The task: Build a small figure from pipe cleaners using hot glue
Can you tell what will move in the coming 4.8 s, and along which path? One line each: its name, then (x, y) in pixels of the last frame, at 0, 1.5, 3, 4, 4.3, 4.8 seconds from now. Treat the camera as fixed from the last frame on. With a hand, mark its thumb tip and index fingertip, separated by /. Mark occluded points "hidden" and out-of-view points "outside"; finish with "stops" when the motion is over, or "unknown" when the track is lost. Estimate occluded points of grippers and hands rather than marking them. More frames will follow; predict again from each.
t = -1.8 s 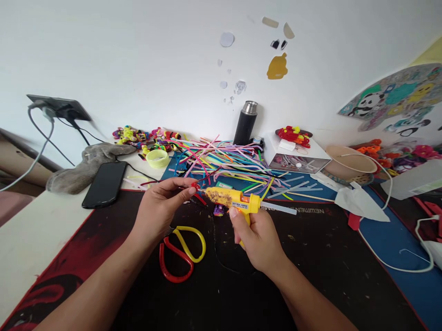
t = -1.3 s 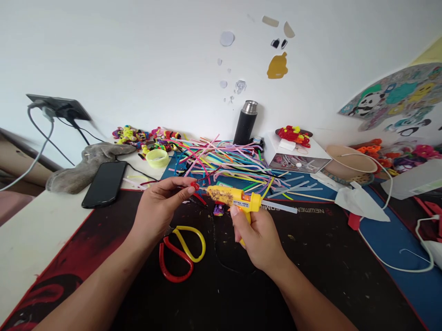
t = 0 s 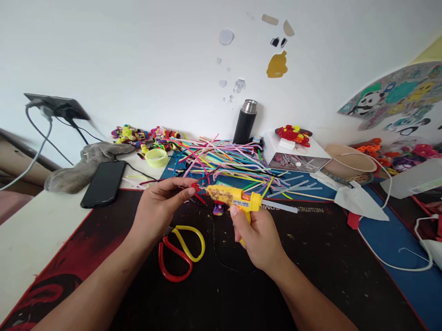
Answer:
yellow hot glue gun: (235, 198) (238, 193) (287, 231) stops
small red pipe cleaner piece: (195, 187) (173, 170) (213, 218) (219, 239) (218, 241) (225, 231)
left hand: (198, 188)/(194, 182) (175, 170)/(168, 166) (215, 222)/(214, 215) (222, 238)/(224, 238) (221, 240)/(225, 240) (213, 214)/(216, 201)
right hand: (230, 204)/(239, 238) (234, 198)/(224, 215) (258, 247)/(252, 255) (222, 236)/(221, 239) (221, 240)/(222, 241) (227, 231)/(226, 233)

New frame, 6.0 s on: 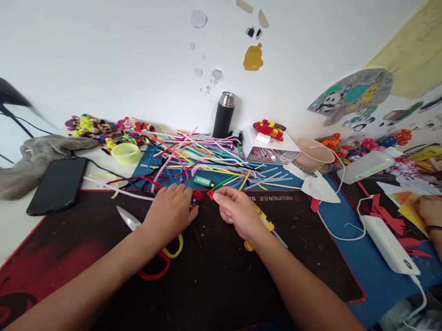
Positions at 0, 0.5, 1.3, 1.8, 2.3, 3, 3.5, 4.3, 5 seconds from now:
small red pipe cleaner piece: (211, 194) (205, 187) (204, 193) stops
right hand: (212, 193)/(215, 199) (207, 186)/(211, 191) (205, 192)/(209, 197) stops

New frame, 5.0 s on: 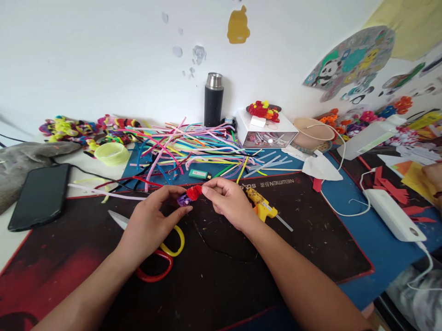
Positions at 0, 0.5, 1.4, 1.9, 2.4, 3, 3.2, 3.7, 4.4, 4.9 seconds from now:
purple and red pipe cleaner figure: (188, 197) (184, 192) (193, 198) (192, 206) (191, 205) (194, 206) (195, 208) (195, 208) (195, 205) (198, 207)
left hand: (192, 204)/(186, 194) (190, 199)/(182, 189) (201, 219)/(190, 185) (197, 219)/(194, 181) (198, 218)/(197, 188) (199, 220)/(199, 190) (200, 221)/(201, 191) (198, 219)/(201, 188) (196, 216)/(199, 187) (197, 224)/(201, 191)
right hand: (200, 188)/(203, 191) (200, 185)/(201, 190) (196, 196)/(198, 194) (195, 203)/(197, 202) (194, 203)/(195, 203) (204, 188)/(206, 191) stops

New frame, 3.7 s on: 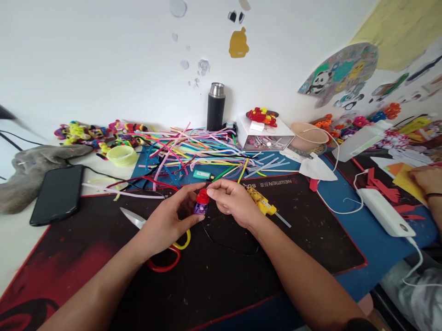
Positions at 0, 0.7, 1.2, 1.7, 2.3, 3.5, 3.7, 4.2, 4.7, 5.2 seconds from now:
small red pipe cleaner piece: (204, 192) (206, 190) (207, 191) (207, 190) (207, 190) (208, 190) (203, 185) (201, 182) (209, 192) (209, 192)
purple and red pipe cleaner figure: (201, 204) (201, 201) (204, 203) (203, 203) (202, 205) (201, 202) (199, 198) (198, 196) (203, 206) (203, 204)
left hand: (204, 214)/(206, 186) (202, 211)/(204, 185) (204, 217)/(206, 189) (202, 208)/(205, 192) (198, 208)/(203, 193) (197, 205)/(201, 192) (195, 202)/(199, 188) (195, 201)/(197, 185) (201, 208)/(205, 195) (201, 206)/(205, 193)
right hand: (207, 190)/(209, 192) (209, 185)/(209, 189) (209, 188)/(210, 190) (209, 186)/(211, 190) (210, 188)/(212, 191) (211, 185)/(212, 190) (215, 180)/(212, 185) (210, 184)/(208, 187) stops

